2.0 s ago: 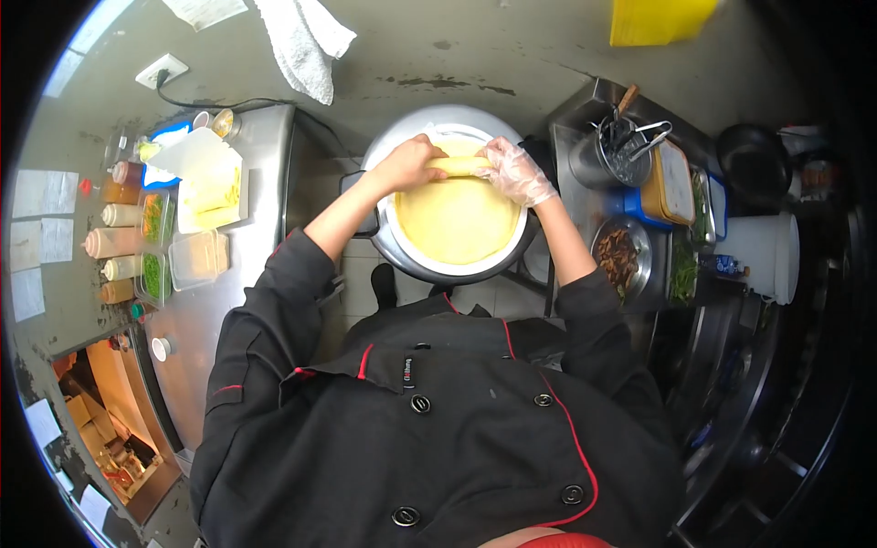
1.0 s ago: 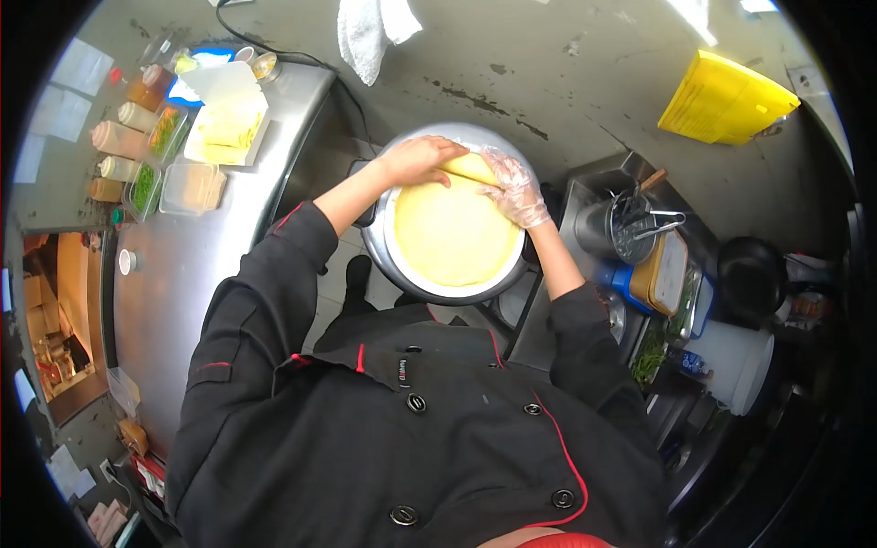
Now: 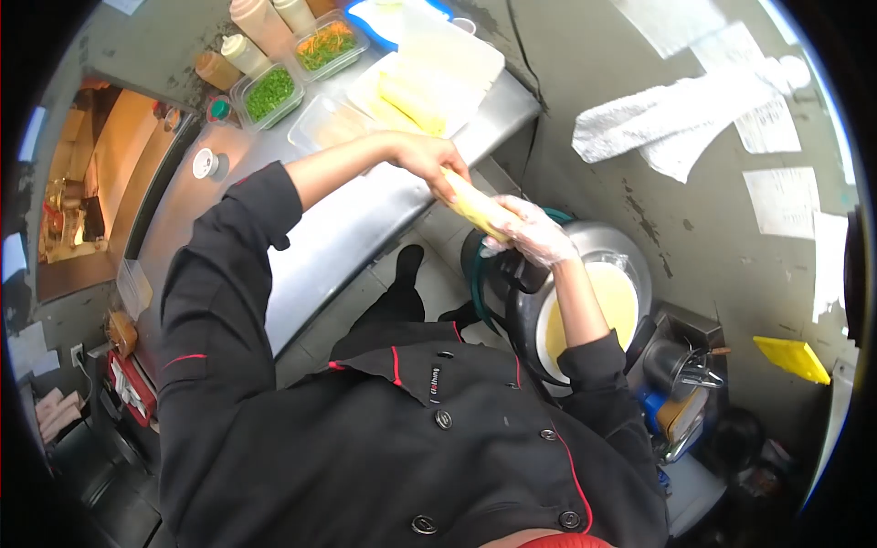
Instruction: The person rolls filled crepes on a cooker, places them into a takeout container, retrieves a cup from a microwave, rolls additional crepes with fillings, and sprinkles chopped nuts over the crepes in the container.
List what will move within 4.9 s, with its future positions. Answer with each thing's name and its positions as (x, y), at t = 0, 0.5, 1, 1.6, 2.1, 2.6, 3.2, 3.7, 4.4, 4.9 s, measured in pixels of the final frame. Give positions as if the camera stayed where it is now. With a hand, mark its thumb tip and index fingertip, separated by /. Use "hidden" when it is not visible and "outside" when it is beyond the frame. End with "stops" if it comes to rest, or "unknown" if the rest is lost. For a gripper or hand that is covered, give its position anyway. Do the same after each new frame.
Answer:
rolled yellow crepe: (474, 205) (419, 119) (416, 109) (413, 111) (416, 115) (417, 110) stops
left hand: (450, 203)/(462, 194) (385, 112)/(407, 101) (383, 101)/(406, 89) (368, 92)/(387, 103) (375, 109)/(396, 101) (383, 112)/(402, 105) (385, 83)/(397, 75) (390, 100)/(402, 84) (392, 99)/(406, 84) (397, 94)/(412, 77)
right hand: (494, 221)/(483, 208) (417, 130)/(423, 114) (421, 120)/(417, 91) (421, 139)/(401, 119) (424, 139)/(418, 118) (415, 133)/(416, 115) (451, 113)/(453, 111) (419, 117)/(436, 107) (415, 115)/(434, 108) (426, 110)/(444, 96)

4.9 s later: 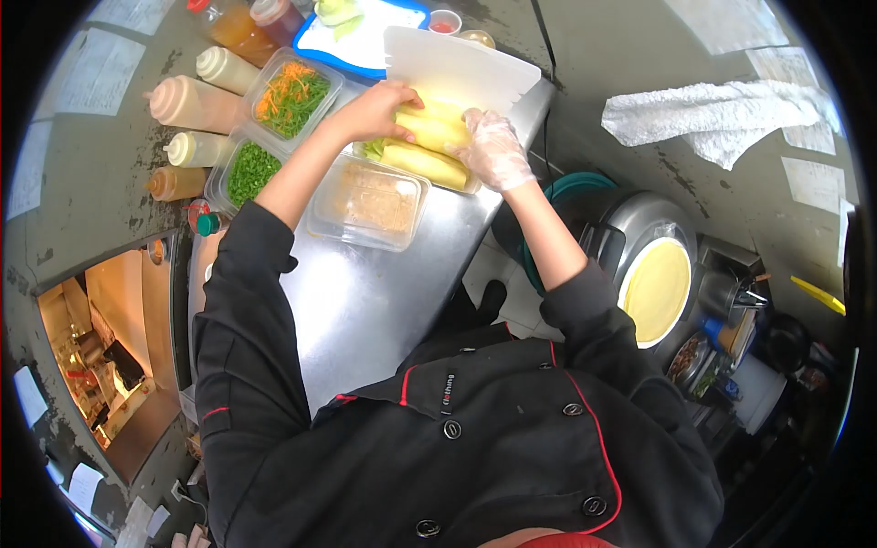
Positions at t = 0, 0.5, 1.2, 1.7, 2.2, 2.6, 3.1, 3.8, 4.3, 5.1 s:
clear plastic lid: (367, 203) (367, 203) (367, 203) (354, 212) (335, 313) (316, 319) stops
clear tub of chopped nuts: (373, 203) (373, 203) (373, 203) (373, 203) (374, 236) (373, 247) (385, 266) (392, 255) (384, 256) (381, 262)
pinch of chopped nuts: hidden hidden hidden hidden hidden hidden (404, 231) (434, 131) (437, 110) (431, 136)
left hand: (409, 132)/(417, 106) (404, 151)/(411, 137) (395, 141)/(398, 131) (301, 222)/(298, 200) (292, 285)/(287, 275) (340, 258)/(338, 263) (367, 272)/(366, 275) (366, 268)/(362, 270) (360, 270)/(359, 273) (356, 274)/(354, 277)
right hand: (453, 144)/(467, 120) (449, 170)/(452, 149) (453, 183)/(439, 164) (430, 230)/(435, 209) (414, 227)/(422, 211) (398, 249)/(392, 225) (401, 253)/(395, 237) (426, 137)/(422, 131) (431, 116)/(433, 109) (433, 142)/(430, 134)

